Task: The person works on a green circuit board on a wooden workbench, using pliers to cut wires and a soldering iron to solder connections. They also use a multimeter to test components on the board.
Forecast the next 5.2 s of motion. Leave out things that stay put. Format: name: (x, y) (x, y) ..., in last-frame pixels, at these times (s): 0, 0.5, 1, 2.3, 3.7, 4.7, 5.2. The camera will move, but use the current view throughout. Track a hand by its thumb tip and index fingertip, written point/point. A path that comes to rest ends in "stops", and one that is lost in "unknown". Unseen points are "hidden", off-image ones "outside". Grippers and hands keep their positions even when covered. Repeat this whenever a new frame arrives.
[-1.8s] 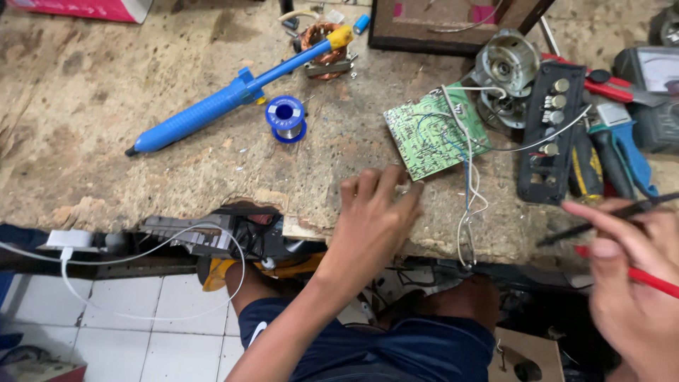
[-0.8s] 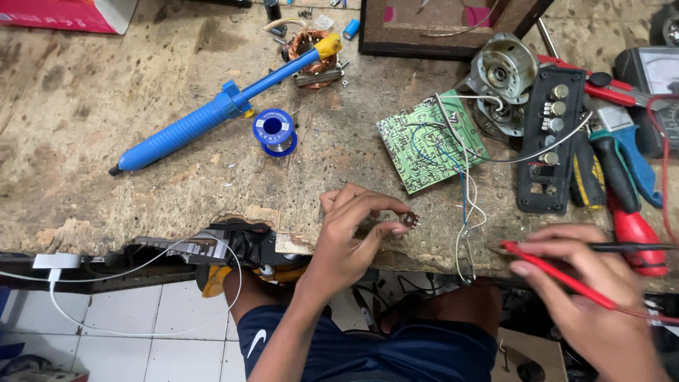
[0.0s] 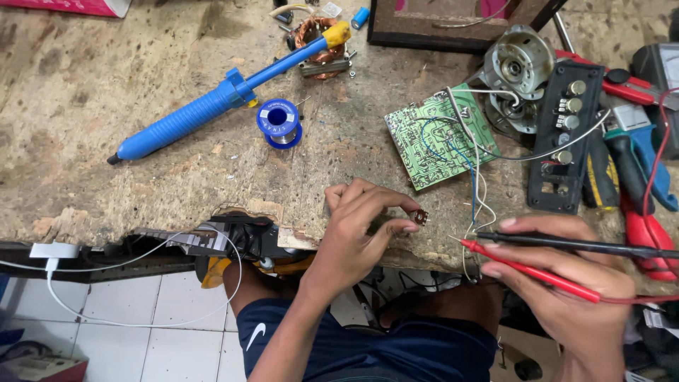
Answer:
red multimeter probe: (533, 272) (512, 243) (496, 252) (499, 228) (484, 223) (491, 226) (491, 226)
black multimeter probe: (568, 243) (538, 214) (522, 220) (504, 200) (497, 198) (506, 198) (507, 201)
left hand: (414, 224)/(414, 209) (412, 220)/(412, 205) (411, 215)/(412, 203) (412, 208)/(413, 200) (410, 209)/(410, 204) (414, 210)/(413, 201) (416, 212)/(413, 202)
right hand: (480, 266)/(491, 242) (467, 239)/(476, 219) (451, 251)/(471, 242) (460, 239)/(460, 215) (445, 233)/(448, 214) (454, 229)/(452, 215) (452, 230)/(454, 216)

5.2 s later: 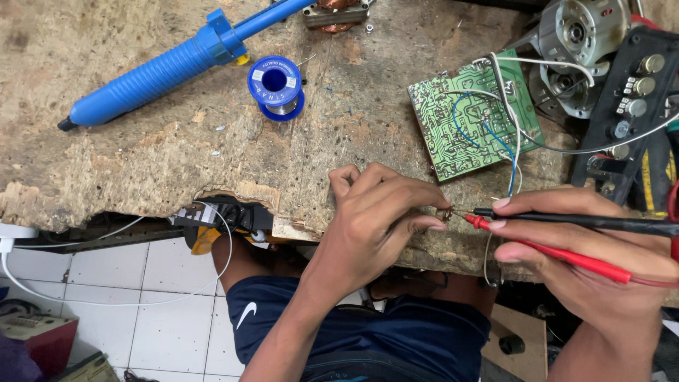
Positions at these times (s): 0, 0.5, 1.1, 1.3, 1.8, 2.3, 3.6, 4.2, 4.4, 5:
red multimeter probe: (548, 249) (557, 253) (545, 253) (542, 252) (540, 247) (588, 276) (517, 296) (519, 292) (528, 300) (525, 296)
black multimeter probe: (575, 220) (582, 222) (576, 216) (574, 216) (569, 219) (616, 246) (562, 277) (557, 281) (564, 286) (563, 278)
left hand: (446, 219)/(446, 208) (442, 216)/(443, 204) (448, 219)/(446, 208) (447, 219)/(445, 208) (445, 220)/(444, 206) (445, 220)/(447, 212) (450, 233)/(427, 229) (451, 233)/(425, 229) (451, 233)/(425, 229) (447, 229)/(425, 229)
right hand: (493, 247)/(498, 230) (502, 251)/(505, 229) (489, 255)/(489, 233) (487, 253)/(487, 230) (481, 249)/(485, 228) (539, 263)/(544, 243) (477, 280)/(486, 260) (481, 277)/(486, 257) (488, 285)/(493, 264) (488, 284)/(491, 263)

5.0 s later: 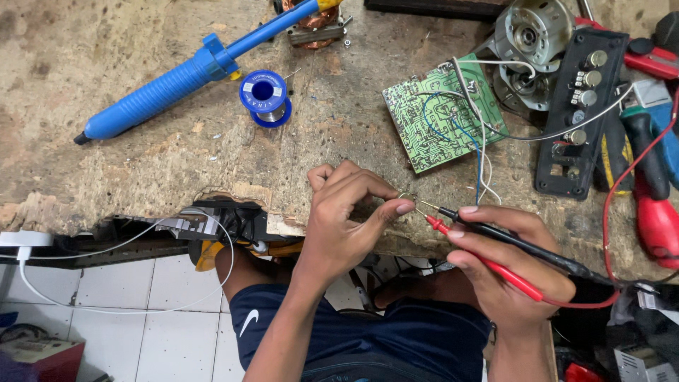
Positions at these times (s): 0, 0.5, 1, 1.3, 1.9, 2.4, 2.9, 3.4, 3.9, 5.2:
small round potentiometer: (406, 197) (407, 197) (406, 197) (406, 198) hidden hidden (337, 66) stops
red multimeter probe: (485, 260) (479, 257) (478, 254) (478, 254) (557, 230) (592, 222) (572, 226) (539, 248) (541, 267) (473, 263)
black multimeter probe: (515, 241) (509, 235) (505, 233) (507, 233) (580, 214) (600, 207) (595, 204) (569, 233) (563, 247) (503, 255)
green circuit board with wires: (445, 114) (445, 114) (445, 114) (445, 114) (445, 114) (445, 114) (454, 154) (451, 178) stops
left hand: (412, 204)/(395, 207) (409, 204)/(395, 206) (410, 205)/(395, 207) (411, 206)/(396, 210) (418, 190)/(405, 172) (428, 118)/(404, 76) (435, 204)/(401, 151) (435, 189)/(424, 110) (438, 176)/(426, 106) (440, 164)/(426, 104)
right hand: (452, 252)/(455, 234) (445, 251)/(449, 230) (445, 247)/(448, 227) (445, 246)/(448, 225) (533, 212)/(521, 201) (577, 198)/(551, 188) (549, 204)/(557, 197) (508, 228)/(513, 218) (503, 241)/(515, 242) (452, 236)/(462, 231)

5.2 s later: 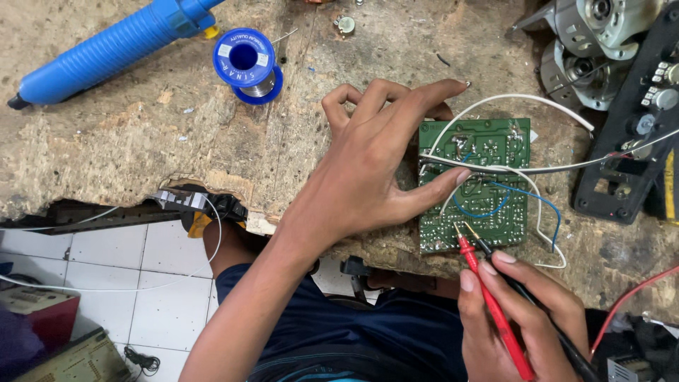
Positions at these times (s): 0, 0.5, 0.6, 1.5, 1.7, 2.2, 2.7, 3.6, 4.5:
red multimeter probe: (494, 308) (494, 309) (495, 312) (507, 313) (571, 329) outside outside (453, 326) (422, 314)
black multimeter probe: (536, 305) (533, 306) (534, 307) (547, 310) (603, 312) (651, 366) outside outside (632, 285)
left hand: (468, 177)/(460, 92) (464, 180)/(457, 92) (463, 178)/(458, 90) (467, 182)/(458, 93) (467, 181)/(460, 99) (581, 372)/(574, 377) outside (457, 308)/(470, 312) (432, 299)/(435, 302)
right hand: (471, 266)/(484, 264) (470, 266)/(480, 266) (470, 270)/(481, 270) (477, 272)/(492, 269) (534, 285)/(553, 278) (566, 332)/(583, 318) (591, 358)/(582, 325) (642, 339)/(663, 305) (579, 273)/(608, 273)

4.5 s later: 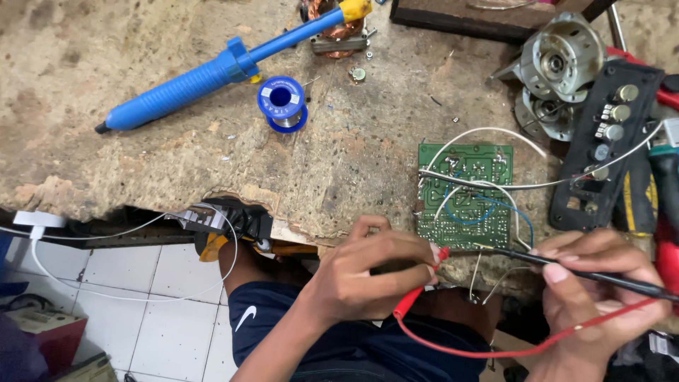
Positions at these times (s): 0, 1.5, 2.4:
red multimeter probe: (419, 286) (447, 276) (446, 272)
black multimeter probe: (589, 273) (585, 263) (590, 255)
left hand: (427, 275)/(429, 276) (447, 260)/(459, 270) (449, 257)/(457, 266)
right hand: (548, 265)/(571, 265) (561, 251)/(577, 259) (561, 245)/(588, 252)

